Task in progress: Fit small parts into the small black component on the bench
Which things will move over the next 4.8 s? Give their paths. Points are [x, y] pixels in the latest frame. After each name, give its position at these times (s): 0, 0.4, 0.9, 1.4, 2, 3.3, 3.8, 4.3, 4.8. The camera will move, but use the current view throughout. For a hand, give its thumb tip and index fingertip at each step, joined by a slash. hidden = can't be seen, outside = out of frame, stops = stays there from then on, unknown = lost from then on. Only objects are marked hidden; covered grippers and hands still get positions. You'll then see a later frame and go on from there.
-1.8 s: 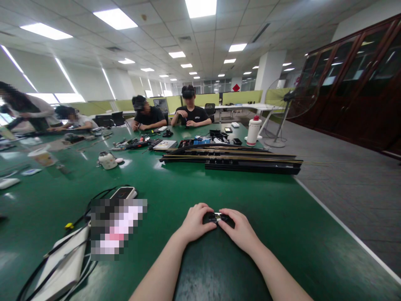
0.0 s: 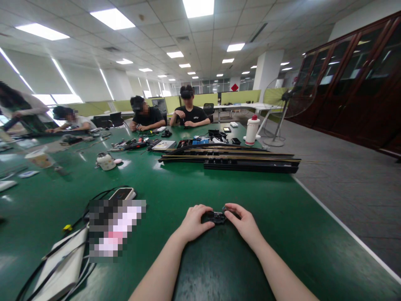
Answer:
tiny silver metal part: [224, 209] [228, 206] [230, 204] [231, 203] [232, 203] [231, 202] [221, 211] [218, 216] [218, 217]
right hand: [225, 211]/[224, 206] [227, 209]/[227, 204] [230, 206]/[230, 202] [232, 205]/[232, 201] [234, 204]/[234, 201] [232, 205]/[232, 201] [223, 214]/[222, 208] [219, 221]/[216, 213] [219, 221]/[215, 216]

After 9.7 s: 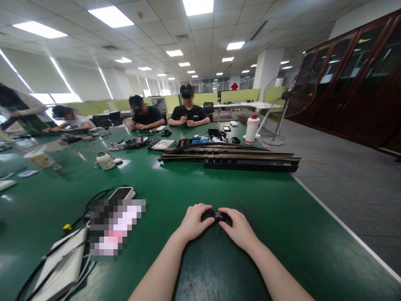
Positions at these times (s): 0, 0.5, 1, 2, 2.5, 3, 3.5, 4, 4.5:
tiny silver metal part: [217, 214] [217, 214] [218, 216] [221, 211] [226, 206] [230, 203] [233, 201] stops
right hand: [221, 222]/[217, 211] [222, 222]/[218, 211] [219, 223]/[216, 213] [222, 217]/[221, 210] [225, 210]/[226, 205] [230, 206]/[231, 202] [233, 204]/[234, 200] [236, 202]/[236, 198] [236, 202]/[236, 198]

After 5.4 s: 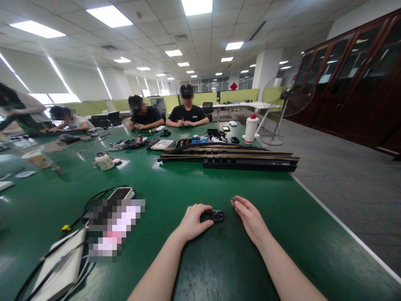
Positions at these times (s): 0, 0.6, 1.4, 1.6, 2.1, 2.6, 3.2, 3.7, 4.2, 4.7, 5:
tiny silver metal part: [234, 199] [229, 202] [217, 215] [217, 215] [217, 216] [217, 216] [216, 212] stops
right hand: [235, 201]/[235, 197] [229, 205]/[230, 200] [218, 221]/[215, 213] [218, 222]/[214, 215] [218, 221]/[214, 214] [219, 222]/[214, 216] [220, 222]/[218, 209] stops

